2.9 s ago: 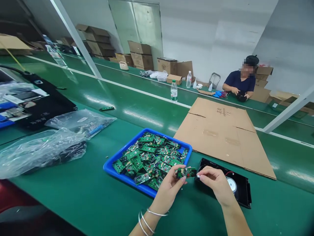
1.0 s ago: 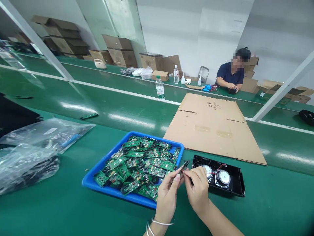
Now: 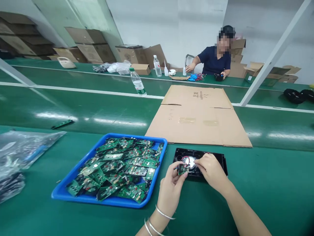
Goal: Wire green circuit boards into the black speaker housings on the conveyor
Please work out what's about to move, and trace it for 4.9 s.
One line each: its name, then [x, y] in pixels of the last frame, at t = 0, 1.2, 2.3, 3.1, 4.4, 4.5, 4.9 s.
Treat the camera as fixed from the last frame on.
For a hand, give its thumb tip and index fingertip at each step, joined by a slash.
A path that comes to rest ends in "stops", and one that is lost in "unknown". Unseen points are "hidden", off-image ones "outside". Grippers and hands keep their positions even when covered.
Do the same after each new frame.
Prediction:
green circuit board: [184, 169] [187, 168] [191, 167] [188, 165] [189, 161] stops
left hand: [186, 173]/[182, 164] [190, 167]/[189, 161] [189, 169]/[196, 163] [191, 168]/[189, 161] [189, 165]/[188, 157] stops
right hand: [196, 162]/[193, 166] [194, 165]/[191, 163] [195, 168]/[194, 169] [206, 153]/[204, 154] [197, 164]/[194, 165] stops

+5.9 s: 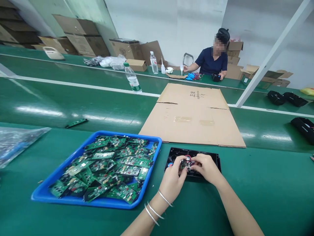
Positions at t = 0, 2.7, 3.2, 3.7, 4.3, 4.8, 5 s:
black speaker housing: hidden [202, 101] [184, 136] [191, 153] [188, 164] stops
green circuit board: hidden hidden hidden [99, 187] [125, 192] [124, 180] [125, 175]
right hand: [191, 167]/[187, 162] [190, 114]/[193, 112] [199, 129]/[195, 129] [188, 158]/[191, 160] [146, 170]/[143, 167] [137, 180]/[138, 186] [135, 181]/[135, 186]

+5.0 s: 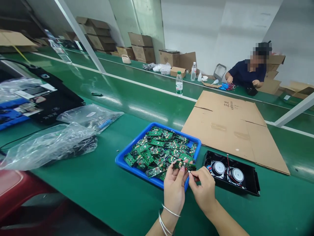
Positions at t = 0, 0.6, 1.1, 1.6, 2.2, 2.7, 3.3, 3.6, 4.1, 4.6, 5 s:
green circuit board: [184, 166] [189, 172] [189, 172] [188, 171] [197, 190] [223, 181] [220, 169] [220, 171] stops
left hand: [185, 166]/[178, 163] [191, 172]/[190, 164] [192, 172]/[191, 164] [184, 172]/[190, 164] [201, 195]/[196, 182] [228, 186]/[223, 178] [225, 173]/[222, 165] [225, 176]/[223, 167] [226, 176]/[225, 168] [225, 176]/[228, 171] [224, 176]/[225, 170]
right hand: [193, 174]/[190, 178] [196, 172]/[194, 177] [196, 172]/[195, 179] [193, 174]/[191, 178] [226, 174]/[226, 174] [232, 180]/[230, 179] [228, 172]/[225, 172] [224, 173]/[224, 174] [225, 173]/[224, 175] [224, 174]/[221, 170] [225, 173]/[222, 168]

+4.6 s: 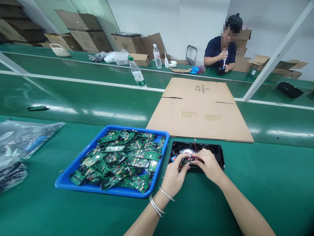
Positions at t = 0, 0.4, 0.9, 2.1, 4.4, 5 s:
left hand: [189, 163]/[192, 157] [188, 162]/[190, 156] [188, 159]/[185, 154] [187, 161]/[189, 154] unknown
right hand: [192, 160]/[189, 157] [191, 158]/[190, 154] [197, 154]/[194, 154] [192, 159]/[192, 160] unknown

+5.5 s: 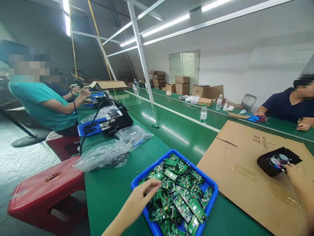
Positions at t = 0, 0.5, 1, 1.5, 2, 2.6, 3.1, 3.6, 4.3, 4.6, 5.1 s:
black speaker housing: [278, 161] outside outside outside stops
green circuit board: hidden hidden [177, 207] outside [196, 235] outside outside outside outside outside outside
left hand: [159, 187]/[163, 186] [170, 164]/[175, 161] [178, 203]/[182, 195] outside/[195, 220] outside/[195, 226] outside/[200, 230] outside outside outside outside outside
right hand: [290, 168]/[282, 168] [274, 228]/[268, 227] outside outside outside outside outside outside outside outside outside

